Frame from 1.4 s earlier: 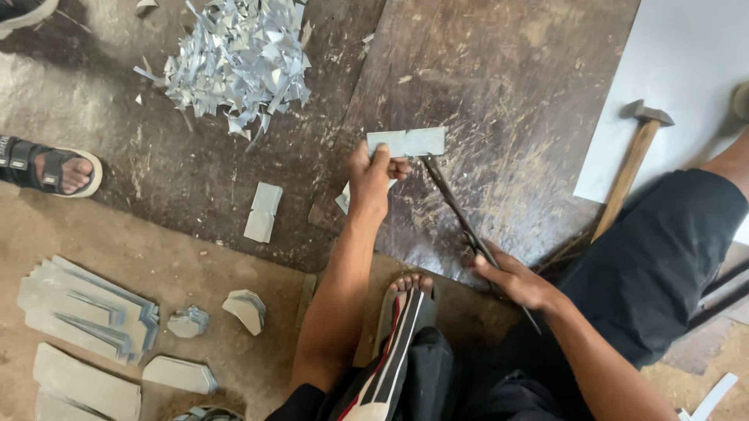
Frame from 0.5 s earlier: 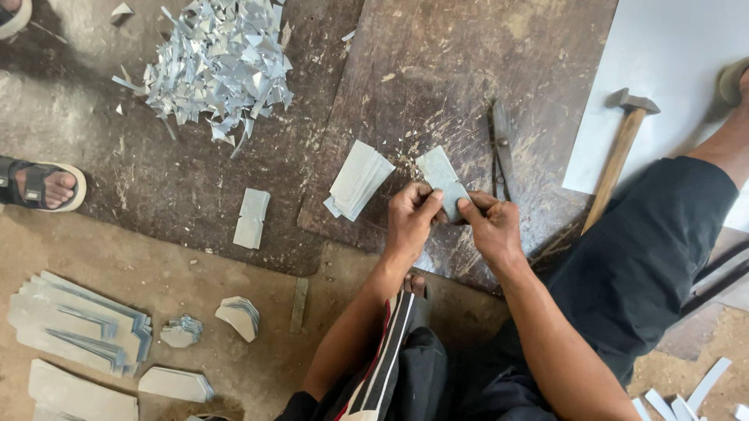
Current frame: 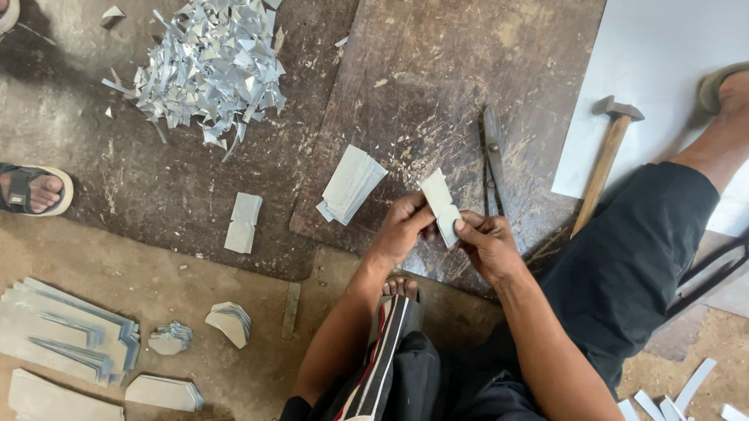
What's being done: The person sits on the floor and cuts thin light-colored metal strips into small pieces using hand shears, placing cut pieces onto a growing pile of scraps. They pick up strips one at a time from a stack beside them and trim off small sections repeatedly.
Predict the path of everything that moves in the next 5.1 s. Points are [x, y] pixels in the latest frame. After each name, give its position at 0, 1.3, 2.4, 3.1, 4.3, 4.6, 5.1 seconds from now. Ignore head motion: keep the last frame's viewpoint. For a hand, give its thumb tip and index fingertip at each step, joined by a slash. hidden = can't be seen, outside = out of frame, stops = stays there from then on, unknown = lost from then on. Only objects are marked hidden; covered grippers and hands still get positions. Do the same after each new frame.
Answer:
notched metal template strip: [442, 207] [421, 224] [423, 209] [434, 222] [442, 224] [433, 221] [426, 212]
small bunch of light metal strips: [441, 207] [413, 222] [242, 204] [245, 225] stops
small bunch of light metal strips: hidden hidden hidden [340, 168] [423, 217] stops
left hand: [437, 203]/[445, 209] [420, 214]/[410, 185] [236, 193]/[210, 181] [343, 180]/[318, 157] [423, 228]/[426, 216] [428, 228]/[422, 222] [395, 230]/[398, 219]
right hand: [457, 222]/[451, 221] [433, 252]/[433, 235] [428, 241]/[427, 223] [432, 251]/[433, 241] [439, 244]/[454, 240] [445, 253]/[450, 254] [441, 243]/[451, 244]

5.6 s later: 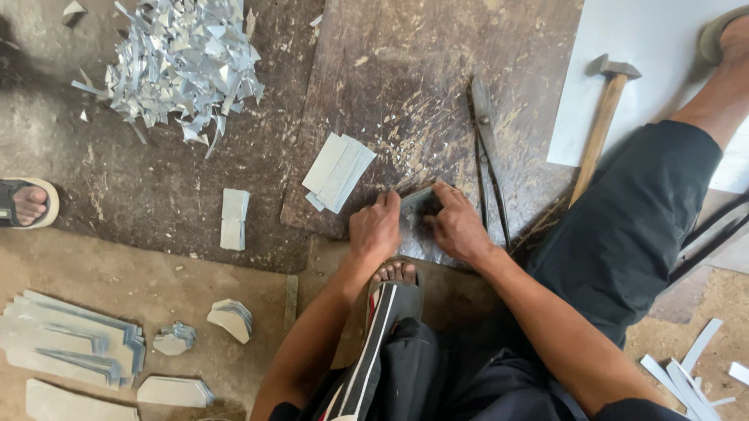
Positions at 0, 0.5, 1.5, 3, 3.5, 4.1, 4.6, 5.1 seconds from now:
long dark metal hand shears: [486, 147] [486, 147] [486, 147] [429, 184] [422, 174] [417, 184] [409, 180] [404, 179]
notched metal template strip: [415, 196] [433, 237] [443, 223] [369, 111] [376, 107] [373, 118] [362, 112] [364, 117]
small bunch of light metal strips: [415, 196] [433, 237] [443, 223] [369, 111] [376, 107] [373, 118] [362, 112] [364, 117]
left hand: [391, 217]/[390, 205] [418, 250]/[418, 247] [432, 232]/[432, 217] [359, 123]/[365, 124] [364, 120]/[371, 122] [357, 131]/[364, 133] [359, 136]/[366, 134] [361, 138]/[367, 137]
right hand: [427, 219]/[437, 216] [449, 247]/[444, 230] [462, 222]/[469, 233] [440, 239]/[435, 223] [422, 210]/[416, 194] [417, 226]/[408, 209] [407, 217]/[401, 200] [407, 215]/[412, 215]

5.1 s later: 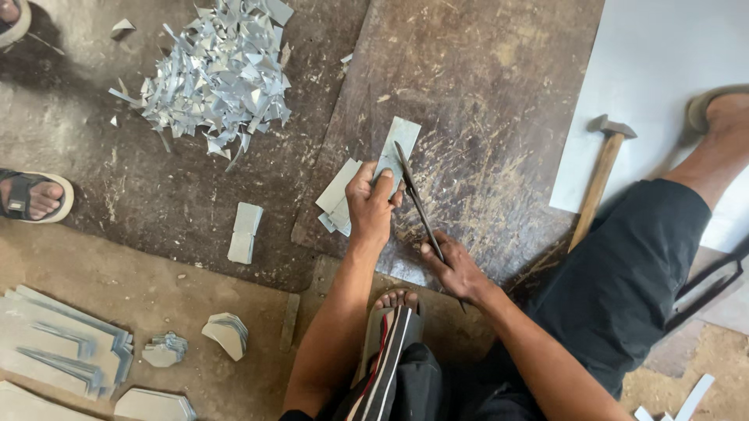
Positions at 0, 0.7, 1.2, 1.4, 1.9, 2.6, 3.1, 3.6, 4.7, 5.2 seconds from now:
long dark metal hand shears: [420, 213] [438, 242] [486, 192] stops
notched metal template strip: [396, 153] [365, 166] [424, 186] [430, 188] [425, 194] [410, 190] [431, 220] [443, 226] [464, 225] [461, 230]
small bunch of light metal strips: [396, 153] [365, 166] [424, 186] [430, 188] [425, 194] [410, 190] [431, 220] [443, 226] [464, 225] [461, 230]
left hand: [391, 172]/[396, 171] [364, 175]/[368, 174] [419, 198]/[423, 202] [426, 202]/[431, 203] [417, 207]/[416, 202] [410, 197]/[414, 194] [417, 218]/[414, 195] [429, 229]/[427, 220] [448, 247]/[445, 203] [452, 256]/[434, 201]
right hand: [424, 248]/[427, 248] [442, 272]/[430, 260] [445, 218]/[451, 196] [430, 202]/[433, 196] [432, 204]/[436, 201] [425, 199]/[431, 198] [443, 227]/[443, 231] [458, 223]/[455, 220] [482, 227]/[479, 226] [481, 231]/[480, 233]

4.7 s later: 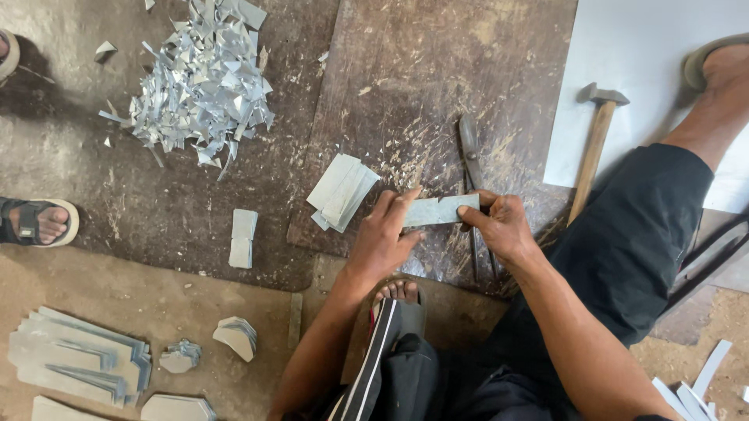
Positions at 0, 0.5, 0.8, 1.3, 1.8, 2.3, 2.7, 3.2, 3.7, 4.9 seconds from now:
long dark metal hand shears: [472, 178] [472, 178] [472, 178] [471, 185] [469, 181] [437, 215] [419, 198] [415, 193] [407, 199] [421, 210]
notched metal template strip: [440, 210] [439, 216] [435, 222] [395, 205] [377, 192] [360, 130] [384, 136] [385, 129] [369, 140] [394, 154]
small bunch of light metal strips: [440, 210] [439, 216] [435, 222] [395, 205] [377, 192] [360, 130] [384, 136] [385, 129] [369, 140] [394, 154]
left hand: [424, 235]/[416, 190] [428, 243]/[402, 189] [418, 221]/[425, 223] [377, 208]/[383, 207] [362, 191]/[366, 191] [343, 136]/[348, 137] [366, 141]/[370, 144] [366, 137]/[368, 139] [352, 152]/[361, 151] [373, 151]/[375, 148]
right hand: [460, 210]/[458, 210] [460, 215]/[459, 216] [453, 220]/[454, 221] [463, 226]/[486, 218] [462, 230]/[470, 224] [448, 261]/[444, 251] [424, 237]/[423, 223] [416, 223]/[421, 231] [408, 236]/[412, 226] [425, 242]/[430, 247]

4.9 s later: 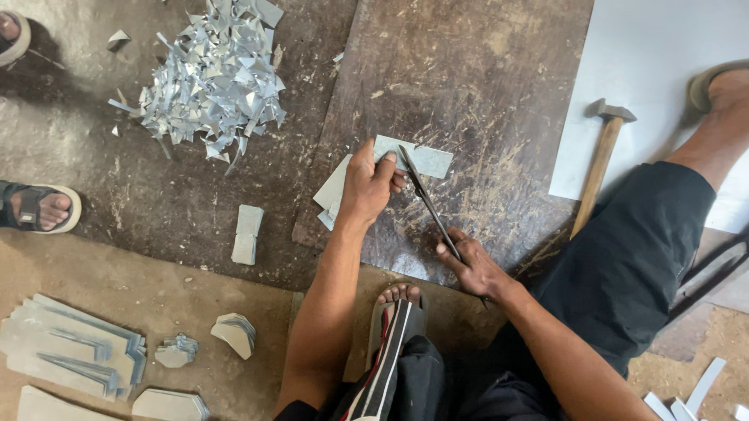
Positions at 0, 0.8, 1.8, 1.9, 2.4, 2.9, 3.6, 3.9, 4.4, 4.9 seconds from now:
long dark metal hand shears: [434, 214] [454, 236] [479, 183] stops
notched metal template strip: [413, 157] [369, 152] [446, 195] [446, 197] [442, 208] [463, 239] [472, 222] [438, 237] [437, 243] [466, 228]
small bunch of light metal strips: [413, 157] [370, 151] [445, 196] [444, 198] [436, 208] [460, 241] [468, 223] [430, 237] [427, 238] [304, 229]
left hand: [393, 152]/[395, 150] [352, 155]/[359, 155] [437, 206]/[437, 205] [437, 206]/[438, 210] [435, 210]/[436, 214] [427, 231]/[431, 237] [441, 204]/[423, 166] [439, 229]/[432, 201] [434, 230]/[428, 203] [296, 207]/[294, 202]
right hand: [438, 246]/[442, 250] [455, 262]/[444, 251] [463, 214]/[456, 214] [466, 217]/[459, 217] [457, 229]/[447, 231] [485, 248]/[478, 243] [487, 238]/[484, 247] [451, 257]/[446, 245] [450, 267]/[447, 254] [470, 256]/[469, 239]

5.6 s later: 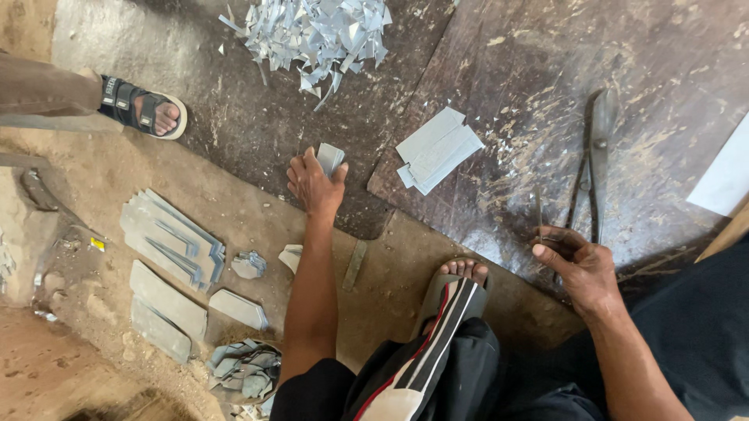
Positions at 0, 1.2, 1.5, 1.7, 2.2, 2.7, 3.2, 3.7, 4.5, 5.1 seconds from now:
notched metal template strip: [540, 218] [549, 228] [557, 225] [555, 224] [537, 219] [528, 223] [525, 196] [515, 196] [535, 243] [566, 229]
small bunch of light metal strips: [328, 163] [331, 178] stops
small bunch of light metal strips: hidden [439, 140] [443, 142] [444, 146] [515, 216] [517, 214] [525, 196] [515, 196] [535, 243] [566, 229]
left hand: [343, 161]/[310, 142] [439, 157]/[425, 136] [446, 159]/[428, 141] [442, 150]/[424, 135] [515, 210]/[521, 208] [524, 218]/[521, 210] [493, 207]/[502, 195] [489, 201]/[486, 201] [518, 256]/[526, 253] [536, 253]/[545, 207]
right hand: [536, 251]/[539, 232] [536, 253]/[535, 246] [542, 248]/[540, 241] [547, 240]/[540, 238] [525, 240]/[533, 242] [520, 245]/[532, 245] [531, 237]/[547, 239] [523, 235]/[525, 232] [555, 256]/[556, 228] [583, 231]/[580, 234]

